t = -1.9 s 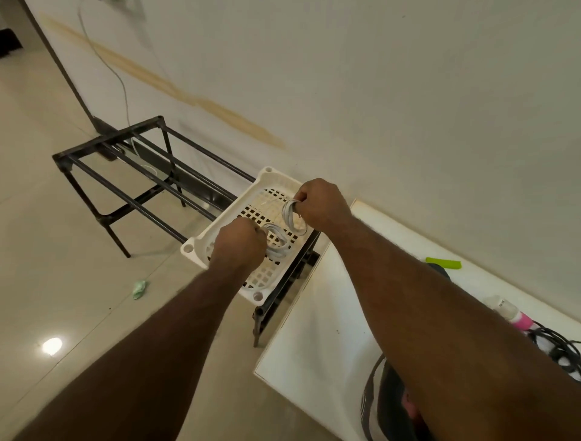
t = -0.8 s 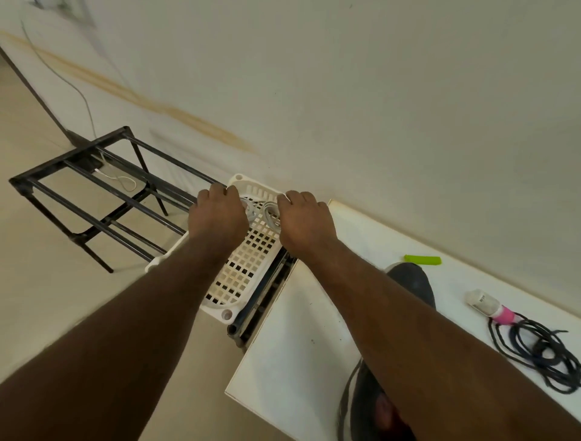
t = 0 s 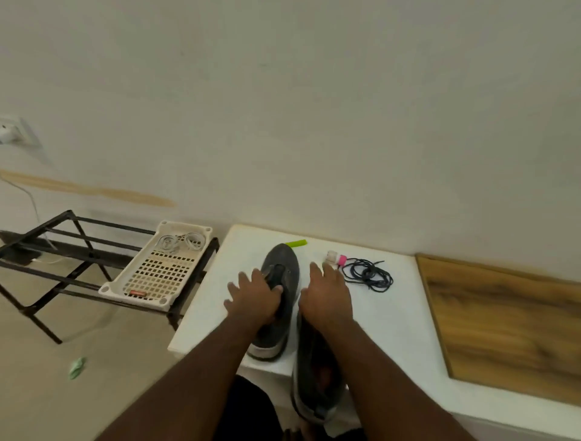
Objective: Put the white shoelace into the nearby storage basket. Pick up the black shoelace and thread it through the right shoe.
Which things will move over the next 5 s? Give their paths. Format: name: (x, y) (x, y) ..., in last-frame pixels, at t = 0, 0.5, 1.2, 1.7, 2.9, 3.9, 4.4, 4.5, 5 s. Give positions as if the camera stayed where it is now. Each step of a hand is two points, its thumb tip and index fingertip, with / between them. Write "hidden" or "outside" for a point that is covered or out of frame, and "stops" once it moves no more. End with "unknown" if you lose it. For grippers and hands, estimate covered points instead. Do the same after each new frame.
black shoelace: (360, 272) (360, 272) (353, 270) (378, 240) (381, 266) (392, 309) (400, 321) (403, 320) (407, 368)
left hand: (278, 289)/(261, 272) (306, 299)/(303, 272) (340, 297)/(340, 280) (342, 274)/(342, 262) (306, 243)/(308, 252) (354, 265)/(353, 271) (341, 285)/(354, 281) (344, 281)/(347, 283) (360, 303)/(354, 295)
right hand: (305, 292)/(318, 266) (372, 300)/(376, 293) (370, 266)/(374, 265) (394, 235)/(395, 231) (442, 273)/(436, 272) (382, 290)/(382, 247) (423, 286)/(415, 280) (436, 282)/(429, 275) (363, 302)/(358, 297)

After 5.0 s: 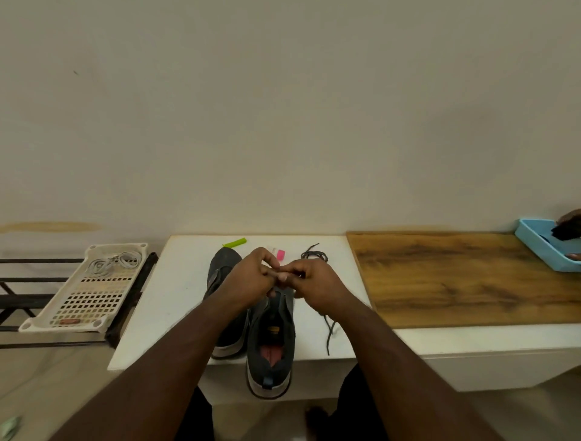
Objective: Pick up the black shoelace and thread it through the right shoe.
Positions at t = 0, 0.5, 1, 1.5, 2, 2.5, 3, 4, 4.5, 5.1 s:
black shoelace: (328, 323) (308, 341) (304, 328) (305, 327) (304, 326) (305, 328) (305, 328) (302, 323) (295, 313) (322, 301)
left hand: (282, 277)/(276, 271) (273, 298)/(276, 299) (269, 291)/(273, 299) (272, 286)/(274, 290) (274, 283)/(275, 286) (276, 283)/(274, 288) (275, 290)/(270, 287) (264, 281)/(262, 281) (269, 294)/(257, 285) (259, 284)/(263, 288)
right hand: (283, 275)/(279, 272) (291, 295)/(289, 292) (286, 283)/(284, 284) (289, 288)/(289, 282) (287, 289)/(286, 282) (287, 290)/(286, 286) (286, 292)/(284, 287) (280, 289)/(277, 277) (278, 267)/(275, 263) (270, 289)/(270, 293)

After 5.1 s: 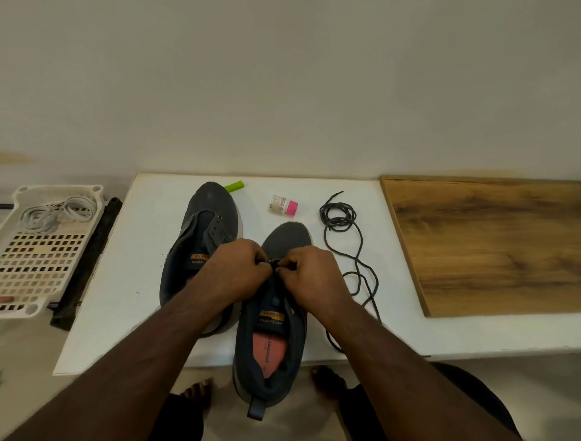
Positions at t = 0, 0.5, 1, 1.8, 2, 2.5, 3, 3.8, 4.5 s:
black shoelace: (356, 287) (355, 287) (356, 287) (358, 285) (360, 285) (359, 284) (359, 283) (353, 269) (320, 263)
left hand: (265, 260)/(269, 264) (264, 260)/(269, 265) (265, 263)/(268, 270) (261, 221)/(260, 227) (260, 221)/(262, 225) (270, 248)/(270, 244) (260, 251)/(258, 255) (267, 239)/(257, 254) (255, 215)/(242, 237)
right hand: (280, 267)/(279, 271) (282, 265)/(286, 276) (278, 265)/(282, 276) (280, 267)/(277, 263) (279, 269)/(274, 262) (277, 267)/(282, 259) (278, 271)/(283, 258) (276, 262)/(282, 258) (332, 299)/(328, 289)

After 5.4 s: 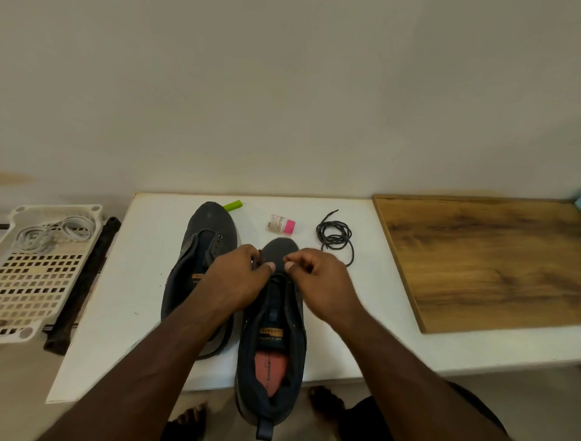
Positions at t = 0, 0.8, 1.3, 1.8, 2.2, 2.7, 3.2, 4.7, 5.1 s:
black shoelace: (283, 269) (256, 251) (267, 235) (274, 234) (310, 274) (284, 263) (279, 221) (316, 228) (305, 256)
dark grey shoe: (271, 332) (271, 332) (273, 333) (274, 333) (272, 331) (276, 330) (277, 329) (294, 322) (294, 322)
left hand: (273, 259)/(264, 265) (263, 249)/(248, 252) (239, 206)/(263, 223) (242, 212)/(267, 222) (265, 262)/(256, 237) (282, 271)/(280, 262) (282, 273)/(278, 270) (314, 253)/(317, 266) (259, 238)/(263, 229)
right hand: (288, 263)/(282, 263) (272, 279)/(274, 282) (244, 274)/(237, 266) (257, 264)/(251, 266) (326, 250)/(322, 257) (288, 266)/(279, 261) (311, 225)/(302, 208) (331, 192)/(311, 194) (320, 240)/(314, 248)

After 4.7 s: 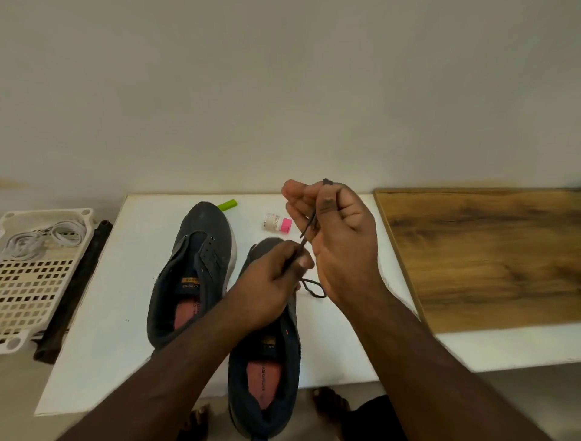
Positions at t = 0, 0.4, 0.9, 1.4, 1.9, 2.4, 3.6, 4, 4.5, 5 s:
black shoelace: (308, 228) (300, 257) (317, 193) (332, 215) (312, 187) (304, 254) (307, 240) (317, 196) (296, 243) (287, 208)
left hand: (308, 255)/(311, 268) (252, 239)/(257, 229) (255, 239)/(257, 227) (309, 231)/(314, 263) (291, 226)/(294, 244) (301, 258)/(303, 264) (297, 253)/(298, 250) (299, 253)/(301, 238) (298, 246)/(312, 210) (278, 223)/(285, 232)
right hand: (322, 189)/(301, 192) (315, 240)/(310, 248) (338, 196)/(322, 203) (356, 178)/(338, 182) (341, 178)/(326, 188) (311, 250)/(308, 261) (315, 219)/(322, 246) (345, 193)/(329, 203) (303, 208)/(295, 235) (304, 195)/(295, 218)

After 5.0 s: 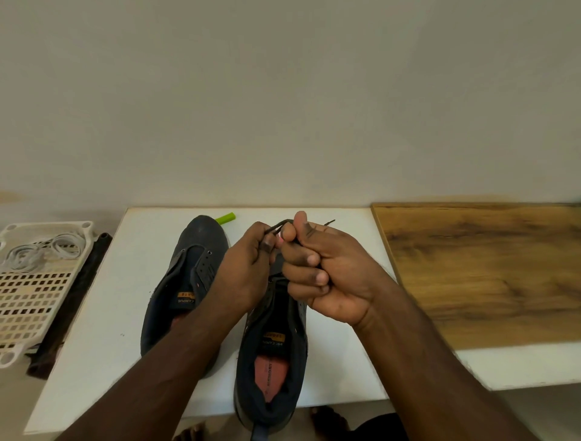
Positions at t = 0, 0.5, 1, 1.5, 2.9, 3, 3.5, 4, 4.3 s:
black shoelace: (281, 225) (313, 262) (307, 255) (298, 245) (289, 228) (289, 233) (299, 242) (307, 256) (266, 247)
left hand: (273, 239)/(280, 248) (302, 260)/(302, 271) (298, 264)/(299, 277) (297, 263)/(304, 269) (178, 234)/(173, 217) (176, 236)/(169, 216) (205, 231)/(204, 211) (285, 298)/(262, 291) (270, 289)/(258, 299)
right hand: (297, 212)/(288, 236) (325, 235)/(320, 248) (310, 227)/(304, 230) (302, 233)/(294, 256) (382, 181)/(394, 178) (403, 178)/(408, 181) (429, 156)/(435, 143) (452, 133)/(441, 124) (308, 236)/(298, 229)

